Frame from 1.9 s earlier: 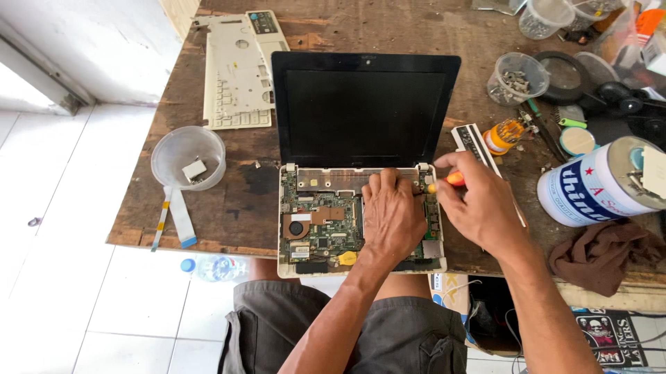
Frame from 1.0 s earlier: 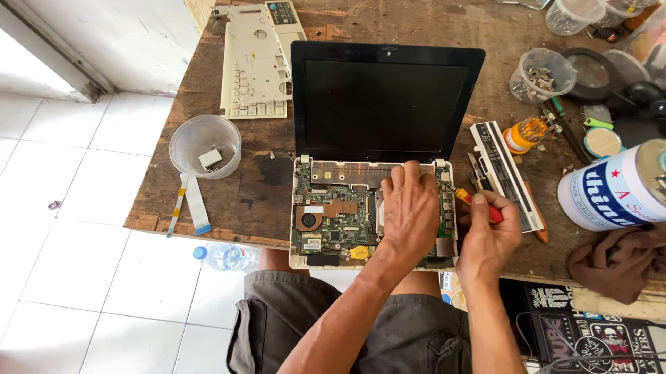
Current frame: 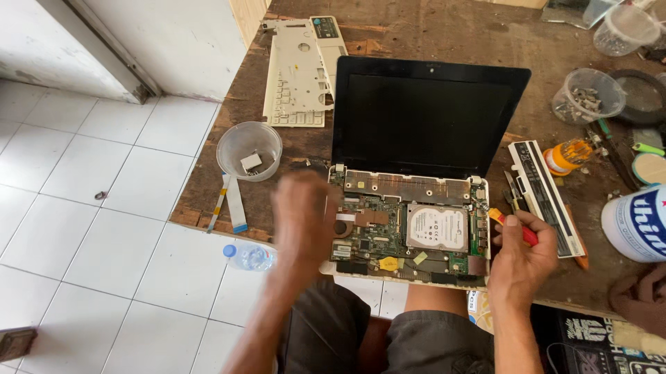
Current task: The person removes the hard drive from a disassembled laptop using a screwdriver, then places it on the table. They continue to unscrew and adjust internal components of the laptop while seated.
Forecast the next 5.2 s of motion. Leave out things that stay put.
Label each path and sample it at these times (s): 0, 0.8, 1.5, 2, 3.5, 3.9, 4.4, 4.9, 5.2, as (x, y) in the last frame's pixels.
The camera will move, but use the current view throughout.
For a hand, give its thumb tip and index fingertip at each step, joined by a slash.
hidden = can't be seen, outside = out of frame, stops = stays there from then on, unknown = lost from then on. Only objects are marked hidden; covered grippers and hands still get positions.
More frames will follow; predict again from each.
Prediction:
red and yellow screwdriver: (512, 225) (497, 224) (485, 224) (505, 225) (501, 261) (504, 263) (509, 265) (493, 279) (497, 300)
left hand: (330, 194)/(338, 203) (591, 208)/(603, 184) (649, 228)/(647, 214) (346, 264)/(321, 224) (353, 272)/(330, 216) (393, 255)/(387, 185) (419, 259)/(424, 199) (426, 257)/(437, 215) (429, 260)/(438, 213)
right hand: (514, 219)/(518, 216) (506, 221)/(509, 216) (491, 227)/(497, 212) (498, 226)/(513, 222) (481, 235)/(470, 225) (453, 245)/(452, 238) (491, 247)/(485, 236) (468, 272)/(460, 258) (474, 263)/(462, 253)

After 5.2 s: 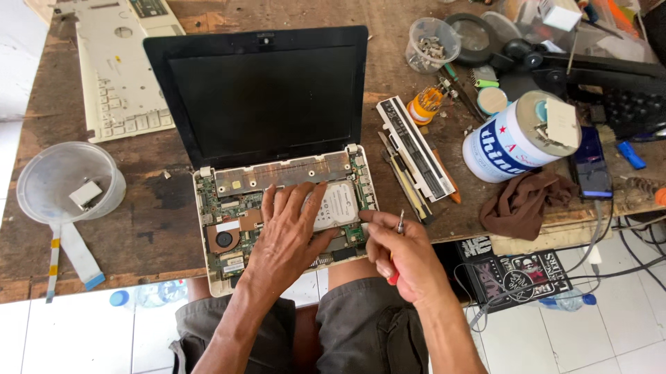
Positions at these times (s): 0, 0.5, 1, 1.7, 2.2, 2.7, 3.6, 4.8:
red and yellow screwdriver: (396, 252) (393, 252) (402, 230) (396, 215) (407, 216) (388, 220) hidden (369, 216)
left hand: (332, 235)/(326, 186) (330, 230)/(327, 189) (334, 231)/(315, 180) (339, 229)/(323, 184) (336, 227)/(323, 186) (338, 229)/(324, 188) (338, 227)/(324, 188) (338, 225)/(344, 221)
right hand: (370, 225)/(359, 218) (366, 226)/(357, 214) (403, 214)/(404, 184) (390, 222)/(387, 201) (401, 228)/(408, 205) (384, 221)/(384, 200) (345, 212)/(356, 204) (365, 225)/(361, 203)

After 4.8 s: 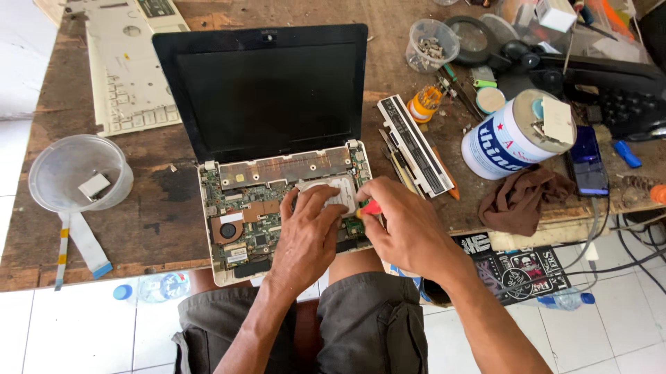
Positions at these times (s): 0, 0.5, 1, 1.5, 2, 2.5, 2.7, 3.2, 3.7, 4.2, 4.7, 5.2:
red and yellow screwdriver: (367, 210) (377, 206) (380, 206) (369, 208) (376, 206) (376, 206) (385, 202) (387, 207) (390, 216) (369, 199) (350, 203) hidden
left hand: (338, 220)/(343, 216) (337, 217)/(344, 213) (338, 217)/(344, 213) (338, 218)/(343, 213) (338, 218)/(343, 212) (339, 218)/(343, 212) (342, 223)/(344, 210) (343, 218)/(340, 218) (348, 220)/(347, 224) (336, 212)/(342, 222) (330, 217)/(339, 222) (332, 233)/(323, 193)
right hand: (364, 219)/(360, 197) (356, 203)/(363, 194) (365, 204)/(362, 192) (360, 216)/(359, 193) (357, 204)/(355, 196) (375, 208)/(365, 188) (380, 210)/(374, 187) (384, 212)/(384, 200) (387, 208)/(390, 206) (374, 219)/(362, 211) (335, 222)/(334, 218) (521, 147)/(517, 147)

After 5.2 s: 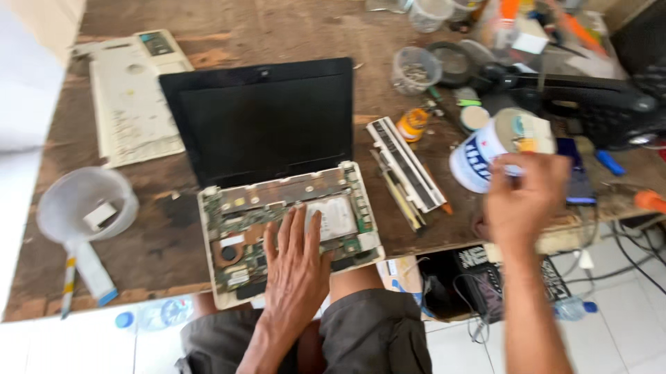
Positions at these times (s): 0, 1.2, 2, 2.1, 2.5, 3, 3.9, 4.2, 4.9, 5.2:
red and yellow screwdriver: hidden (513, 174) (354, 213) (356, 217) (347, 218) (297, 313) (359, 224) (353, 224) (356, 223) (352, 229)
left hand: (329, 253)/(319, 214) (251, 302)/(226, 277) (281, 242)/(257, 202) (302, 232)/(279, 194) (319, 258)/(295, 220) (315, 293)/(304, 252) (232, 277)/(194, 251) (251, 255)/(212, 222) (297, 242)/(294, 238) (289, 244)/(237, 200)
right hand: (502, 163)/(498, 163) (499, 173)/(499, 156) (342, 213)/(341, 200) (336, 217)/(338, 208) (331, 213)/(333, 195) (273, 338)/(259, 322) (346, 213)/(348, 195) (339, 219)/(343, 192) (340, 219)/(341, 200) (335, 225)/(336, 201)

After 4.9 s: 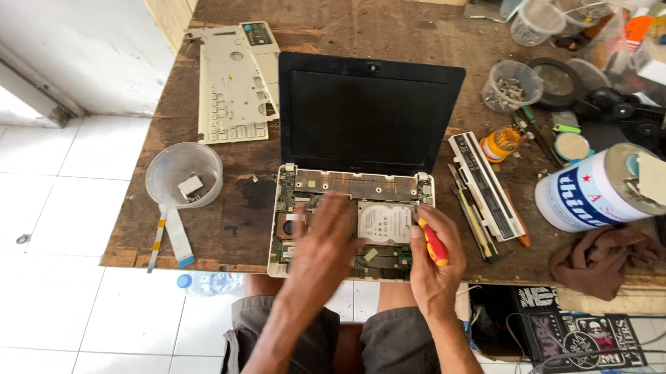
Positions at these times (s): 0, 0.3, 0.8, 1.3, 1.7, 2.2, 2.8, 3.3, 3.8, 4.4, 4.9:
red and yellow screwdriver: (432, 239) (427, 244) (438, 228) (447, 231) (463, 239) (473, 230) (430, 220) (425, 205) (431, 207) (423, 246) (421, 245)
left hand: (363, 244)/(360, 239) (356, 245)/(316, 193) (358, 253)/(323, 192) (391, 250)/(382, 199) (396, 254)/(395, 206) (398, 257)/(397, 202) (397, 253)/(392, 209) stops
right hand: (416, 232)/(419, 212) (410, 236)/(414, 211) (421, 224)/(419, 204) (428, 221)/(432, 206) (428, 232)/(431, 226) (442, 225)/(442, 220) (417, 231)/(419, 227) (407, 209)/(412, 206) (416, 209)/(416, 218) (416, 247)/(416, 223) (410, 257)/(409, 204)

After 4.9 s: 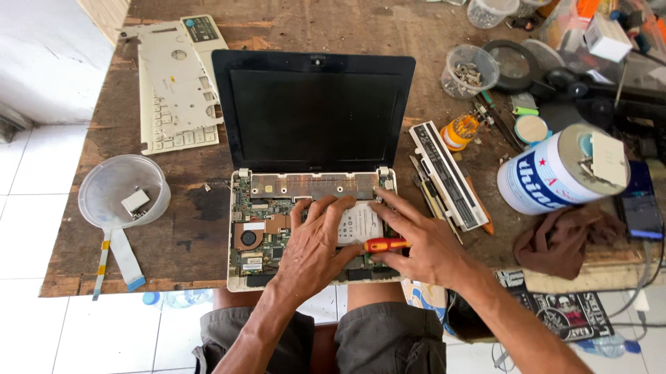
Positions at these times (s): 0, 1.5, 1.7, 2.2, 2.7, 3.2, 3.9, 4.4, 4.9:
red and yellow screwdriver: (382, 245) (397, 232) (363, 251) (364, 251) (361, 252) (356, 250) (355, 250) (362, 250) (418, 210)
silver hard drive: (357, 222) (358, 224) (326, 241) (281, 218) (129, 98) (180, 109) (191, 117) (183, 117) (183, 117)
left hand: (361, 250)/(353, 207) (329, 260)/(305, 202) (307, 243)/(305, 211) (260, 234)/(252, 209) (115, 120)/(97, 111) (149, 117)/(144, 97) (196, 130)/(166, 94) (248, 215)/(219, 175) (261, 229)/(238, 198)
right hand: (373, 258)/(367, 203) (375, 252)/(374, 222) (342, 276)/(355, 239) (349, 262)/(350, 242) (347, 260)/(349, 243) (342, 262)/(347, 243) (340, 261)/(347, 247) (347, 258)/(351, 246) (405, 212)/(411, 212)

